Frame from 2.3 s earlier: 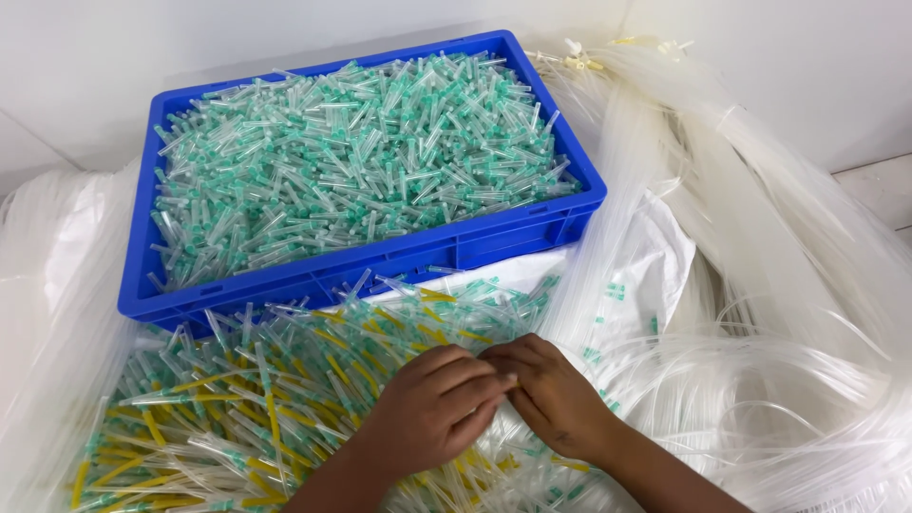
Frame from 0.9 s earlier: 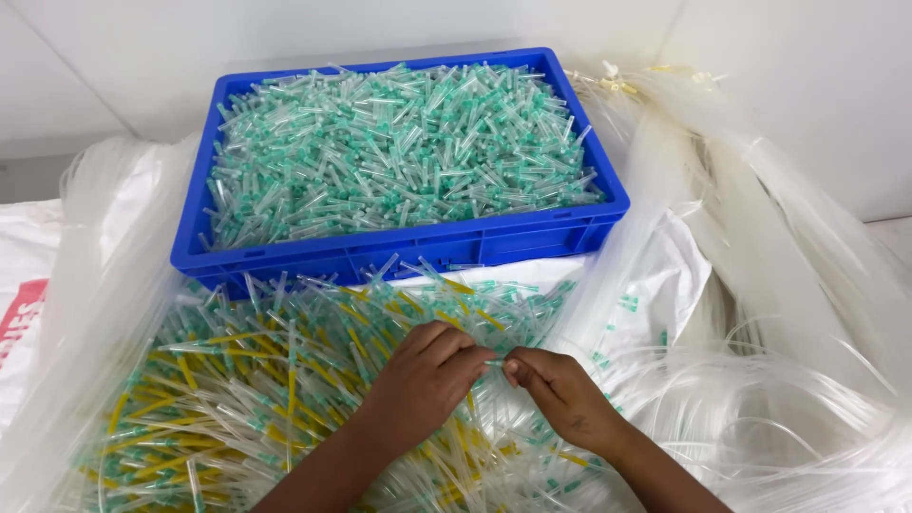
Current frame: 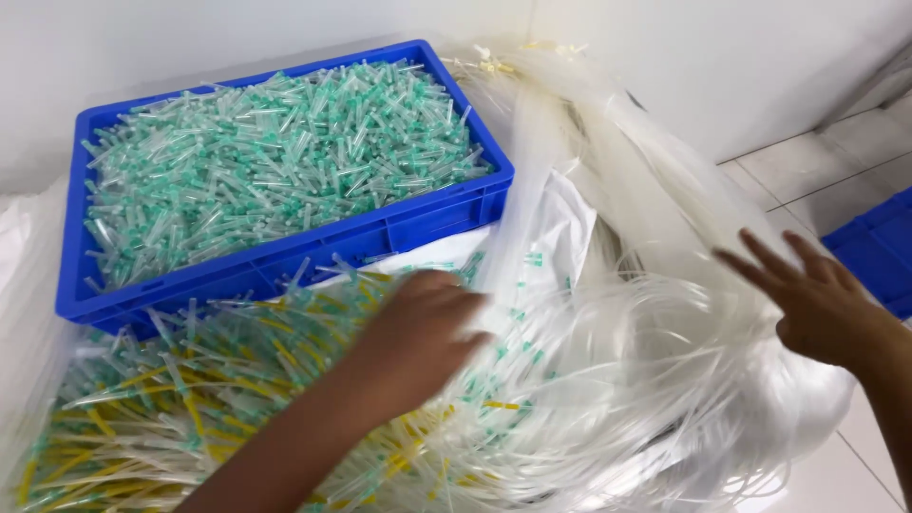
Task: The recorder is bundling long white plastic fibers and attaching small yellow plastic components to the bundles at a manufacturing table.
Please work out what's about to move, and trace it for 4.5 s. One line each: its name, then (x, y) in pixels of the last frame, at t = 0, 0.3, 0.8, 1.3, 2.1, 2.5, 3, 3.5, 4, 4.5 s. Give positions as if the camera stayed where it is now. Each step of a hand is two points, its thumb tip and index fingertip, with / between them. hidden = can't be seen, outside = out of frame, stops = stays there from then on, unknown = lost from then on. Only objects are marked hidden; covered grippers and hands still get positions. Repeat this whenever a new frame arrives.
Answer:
bundle of long translucent white tubes: (663, 228) (663, 228) (692, 315) (600, 303) (623, 282) (687, 240) (510, 218) (349, 163) (361, 162) (221, 230)
left hand: (486, 343)/(483, 304) (606, 356)/(589, 282) (460, 481)/(457, 424) (524, 423)/(523, 333) (569, 496)/(597, 457) (551, 233)/(528, 187) (486, 47)/(488, 52) outside outside (110, 76)/(86, 57)
right hand: (808, 312)/(727, 246) (791, 333)/(718, 282) (755, 368)/(701, 335) (594, 423)/(551, 370) (593, 253)/(622, 222) (630, 170)/(622, 150) (556, 175)/(603, 156) (343, 220)/(299, 221) (332, 221)/(325, 220) (260, 303)/(244, 267)

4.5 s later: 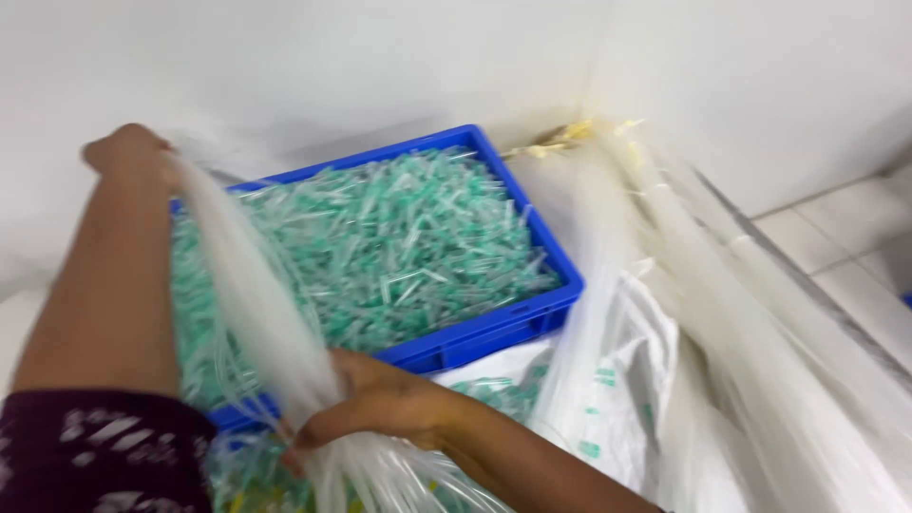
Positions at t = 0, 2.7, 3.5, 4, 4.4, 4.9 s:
bundle of long translucent white tubes: (264, 313) hidden outside (79, 407) stops
left hand: (164, 165)/(142, 148) outside outside outside unknown

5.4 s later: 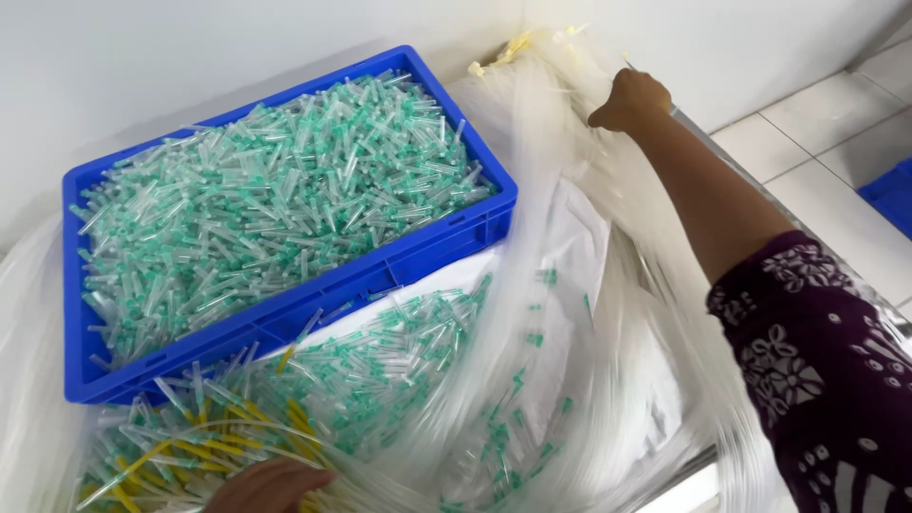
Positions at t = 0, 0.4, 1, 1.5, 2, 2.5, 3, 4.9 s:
bundle of long translucent white tubes: (513, 271) (513, 271) (513, 271) (513, 271) (513, 271) (509, 262) (511, 255) outside
thick bundle of long white tubes: (691, 200) (719, 312) outside (844, 302) (760, 277) (760, 277) (760, 277) hidden
left hand: (301, 499)/(324, 467) (245, 480)/(281, 447) (465, 474)/(481, 453) (556, 512)/(567, 489) (498, 400)/(463, 335) (506, 326)/(488, 300) (527, 331)/(505, 298) outside
right hand: (595, 125)/(620, 117) (680, 260)/(670, 273) outside/(874, 159) (786, 269)/(822, 239) (682, 220)/(703, 162) (563, 209)/(564, 176) (510, 200)/(499, 209) outside

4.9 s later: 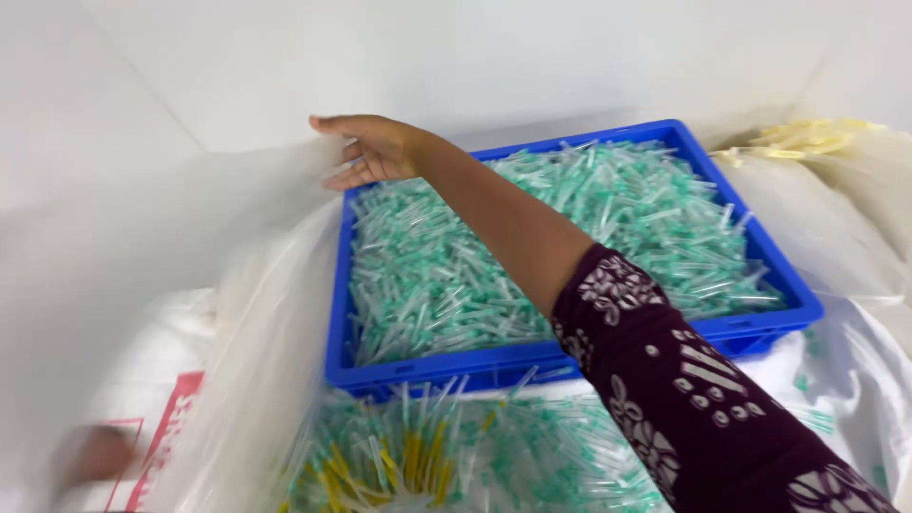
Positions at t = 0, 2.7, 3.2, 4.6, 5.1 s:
bundle of long translucent white tubes: (142, 249) (5, 410) (304, 325) stops
bundle of long translucent white tubes: outside outside outside outside (824, 423)
left hand: (65, 438)/(105, 426) outside outside unknown

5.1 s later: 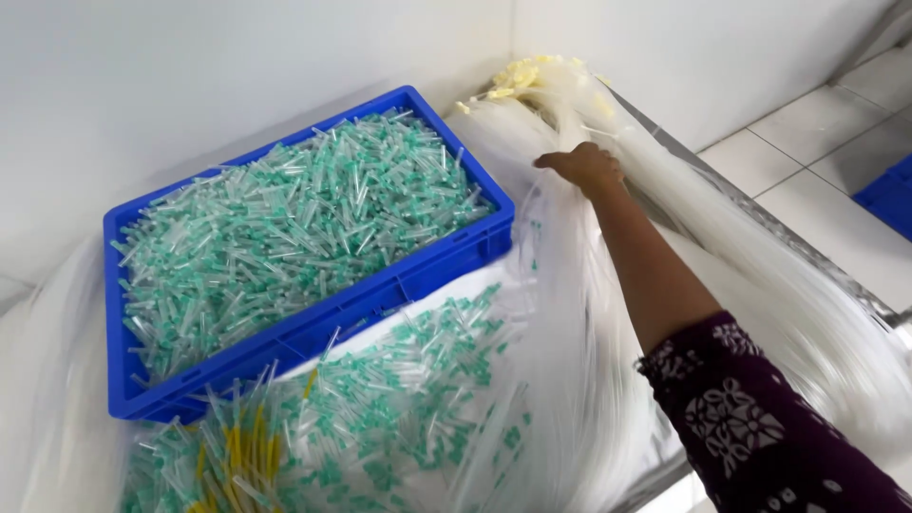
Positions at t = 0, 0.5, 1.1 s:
bundle of long translucent white tubes: (577, 285) (577, 221) (488, 185)
right hand: (534, 161)/(582, 159) (525, 63)/(517, 73) outside

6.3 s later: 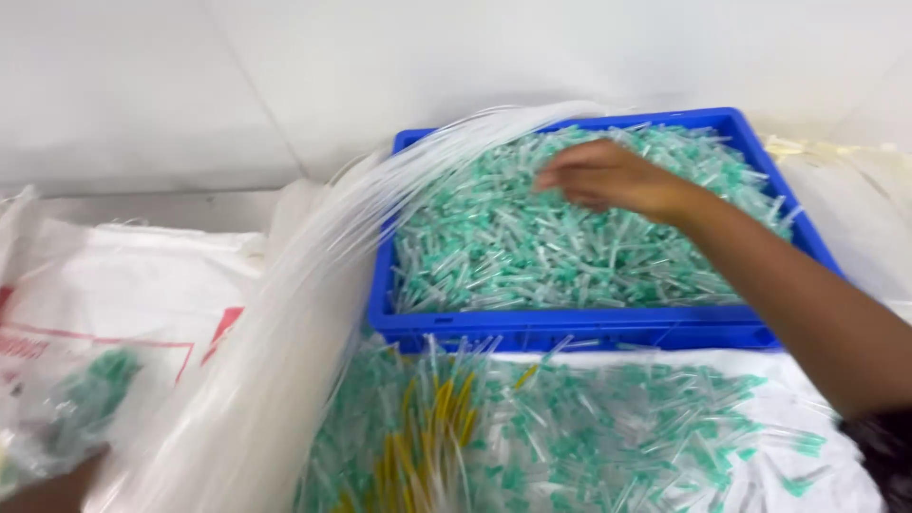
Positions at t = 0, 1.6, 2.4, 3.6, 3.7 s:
bundle of long translucent white tubes: (271, 292) (270, 217) (398, 263) stops
bundle of long off-white tubes: hidden hidden (878, 507) (817, 451) (827, 450)
left hand: (96, 448)/(76, 372) (265, 226)/(246, 200) (440, 393)/(441, 356) outside outside

